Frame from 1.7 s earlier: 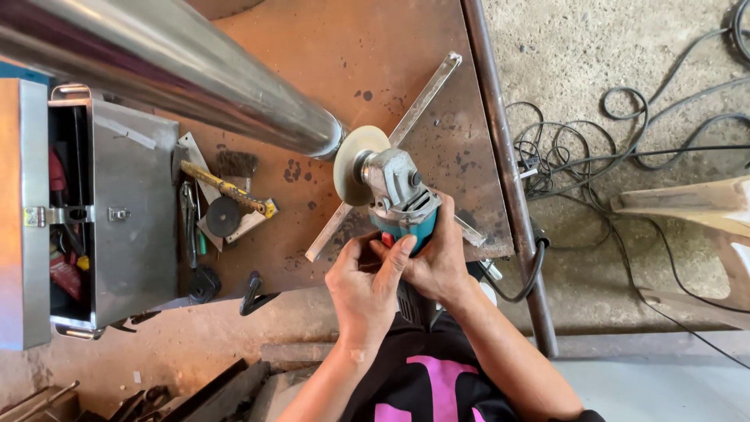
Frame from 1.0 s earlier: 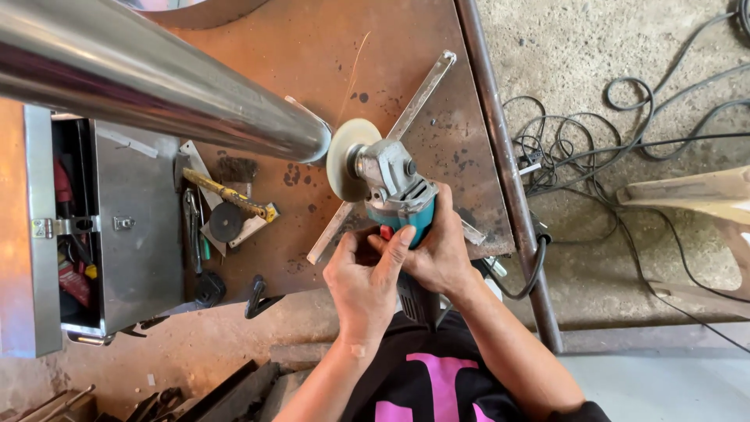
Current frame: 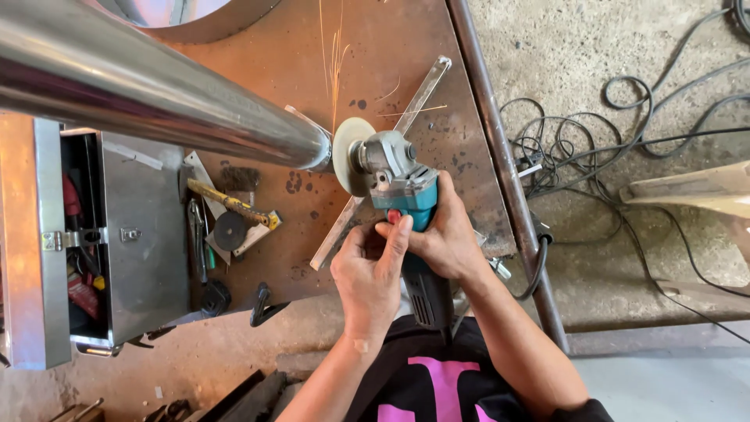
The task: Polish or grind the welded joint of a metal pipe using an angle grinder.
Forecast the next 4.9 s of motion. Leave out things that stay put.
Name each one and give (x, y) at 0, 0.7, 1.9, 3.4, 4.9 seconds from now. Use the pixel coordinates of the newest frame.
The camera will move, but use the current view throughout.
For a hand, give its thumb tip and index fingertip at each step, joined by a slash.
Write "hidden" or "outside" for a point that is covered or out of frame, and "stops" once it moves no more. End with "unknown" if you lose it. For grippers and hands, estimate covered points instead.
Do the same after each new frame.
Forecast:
teal angle grinder: (402, 193) (405, 198) (396, 217) (369, 238) (380, 230)
left hand: (403, 223)/(394, 232) (404, 228)/(398, 231) (393, 247)/(389, 246) (358, 274)/(359, 259) (363, 264)/(372, 254)
right hand: (382, 228)/(411, 189) (383, 236)/(413, 197) (373, 249)/(409, 213) (342, 272)/(390, 223) (354, 264)/(407, 211)

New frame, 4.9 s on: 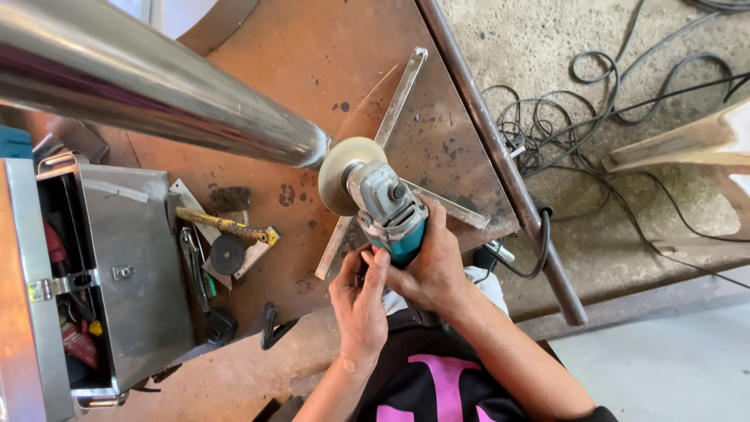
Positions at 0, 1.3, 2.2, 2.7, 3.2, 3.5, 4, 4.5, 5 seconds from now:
teal angle grinder: (390, 217) (407, 188) (440, 186) (421, 202) (397, 212) (393, 215) (384, 223) (379, 233) (378, 230)
steel pipe stand with cross base: (239, 115) (239, 115) (233, 98) (238, 102) stops
left hand: (379, 254)/(385, 244) (400, 224)/(401, 222) outside (161, 152)/(195, 152) (384, 265)/(387, 252) (380, 271)/(382, 254) (365, 278)/(374, 264) (360, 284)/(367, 265) (357, 281)/(366, 262)
right hand: (369, 255)/(415, 192) (389, 228)/(426, 164) (414, 221)/(451, 182) (393, 236)/(432, 198) (370, 247)/(412, 205) (367, 252)/(410, 207) (354, 262)/(405, 210) (347, 266)/(396, 217) (344, 265)/(393, 220)

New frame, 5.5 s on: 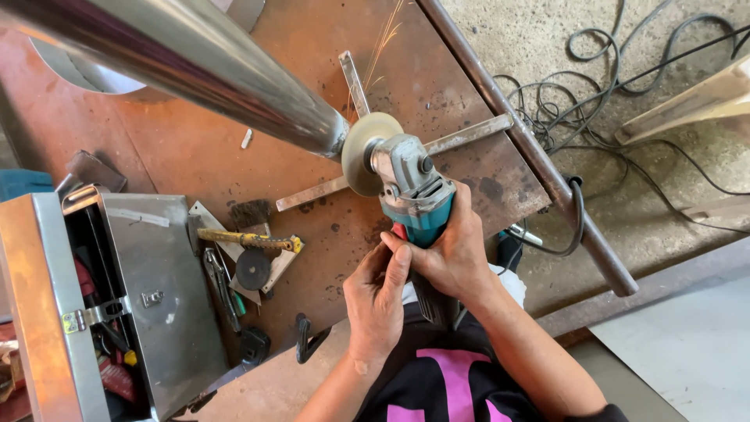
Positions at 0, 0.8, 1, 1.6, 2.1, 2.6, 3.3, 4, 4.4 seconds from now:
teal angle grinder: (415, 196) (414, 195) (414, 203) (417, 213) (457, 190) (445, 168) (442, 163) (442, 154) (443, 154)
steel pipe stand with cross base: (260, 88) (260, 88) (260, 88) (260, 88) (277, 77) (272, 94) stops
left hand: (402, 253)/(404, 239) (404, 254)/(406, 245) (401, 259)/(402, 244) (340, 244)/(338, 229) (276, 9)/outside (431, 226)/(426, 223) (441, 210)/(442, 222) (442, 207)/(440, 204) (443, 201)/(442, 203)
right hand: (386, 236)/(429, 186) (384, 236)/(426, 190) (384, 243)/(426, 195) (388, 248)/(436, 194) (425, 229)/(472, 186) (427, 209)/(461, 163) (425, 204)/(458, 161) (424, 198)/(460, 153) (425, 197)/(460, 158)

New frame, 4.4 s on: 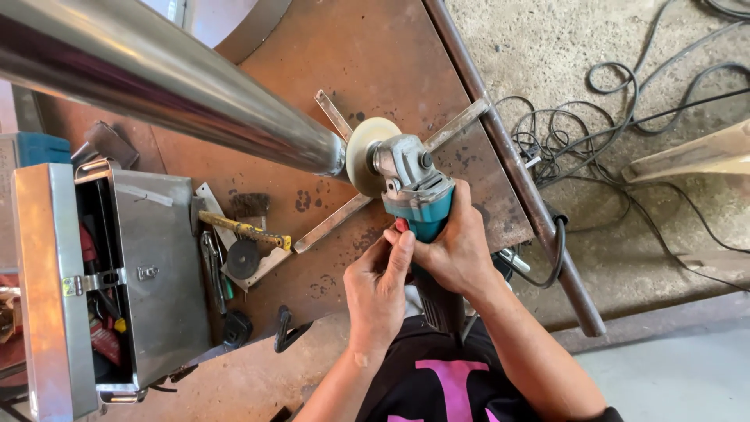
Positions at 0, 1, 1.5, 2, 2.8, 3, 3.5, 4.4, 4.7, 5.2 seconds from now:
teal angle grinder: (415, 191) (395, 232) (388, 237) (385, 240) (390, 233) (389, 233) (390, 230) (385, 237) stops
left hand: (405, 237)/(410, 235) (388, 271)/(391, 258) (380, 276)/(387, 260) (376, 279)/(385, 263) (378, 270)/(392, 265) (377, 271)/(391, 259) (379, 266)/(392, 256) (373, 276)/(386, 267) (375, 279)/(387, 266) (377, 283)/(387, 280)
right hand: (389, 231)/(430, 197) (367, 267)/(413, 220) (359, 273)/(406, 225) (354, 278)/(404, 228) (358, 265)/(408, 222) (359, 264)/(410, 219) (358, 262)/(409, 217) (353, 273)/(405, 224) (355, 277)/(404, 226) (360, 275)/(409, 228)

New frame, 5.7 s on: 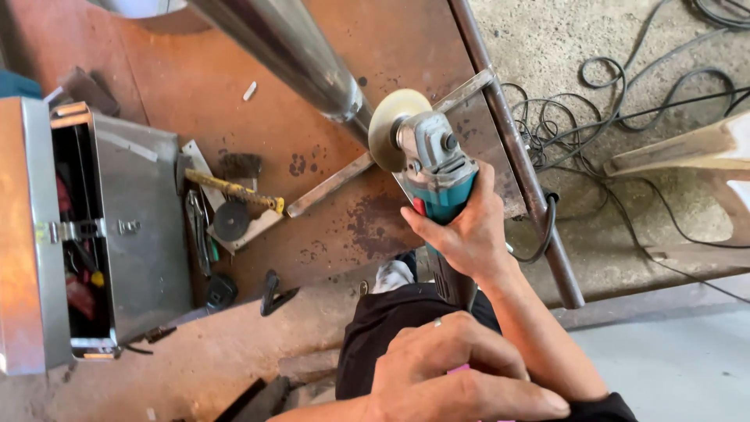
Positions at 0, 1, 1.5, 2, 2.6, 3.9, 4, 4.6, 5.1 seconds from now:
teal angle grinder: (435, 176) (428, 181) (443, 189) (480, 166) (460, 150) (456, 157) (454, 158) (481, 163) (487, 166)
steel pipe stand with cross base: (308, 59) (308, 59) (341, 57) (339, 43) (312, 39) (312, 39) (312, 39) (320, 32) (272, 42)
left hand: (523, 415)/(545, 393) (437, 384)/(432, 340) outside outside (461, 208)/(453, 199) (461, 212)/(450, 203) (460, 213)/(449, 205) outside unknown
right hand: (409, 210)/(456, 165) (398, 216)/(443, 172) (410, 217)/(460, 180) (446, 197)/(490, 167) (439, 189)/(472, 148) (439, 194)/(467, 141) (438, 194)/(468, 142) (455, 200)/(490, 160) (472, 205)/(495, 150)

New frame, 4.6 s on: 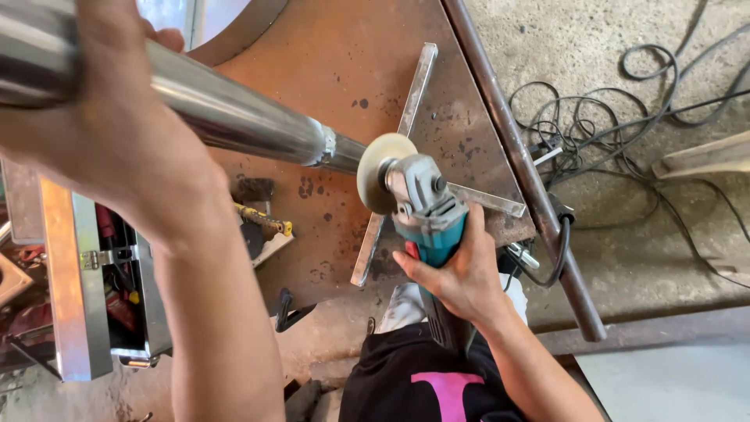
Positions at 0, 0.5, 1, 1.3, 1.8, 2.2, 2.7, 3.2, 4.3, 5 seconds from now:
teal angle grinder: (427, 217) (433, 219) (433, 209) (420, 193) (408, 201) (400, 223) (398, 233) (384, 237) (377, 225) (367, 230)
steel pipe stand with cross base: (244, 120) (225, 114) (213, 111) (238, 119) (245, 138) (237, 152) (252, 141) (232, 124) stops
right hand: (400, 254)/(437, 212) (415, 260)/(443, 201) (415, 251)/(443, 193) (402, 240)/(431, 190) (390, 248)/(416, 202) (377, 262)/(410, 225) (365, 267)/(405, 232) (351, 268)/(396, 228) (347, 258)/(383, 222) (338, 261)/(371, 222)

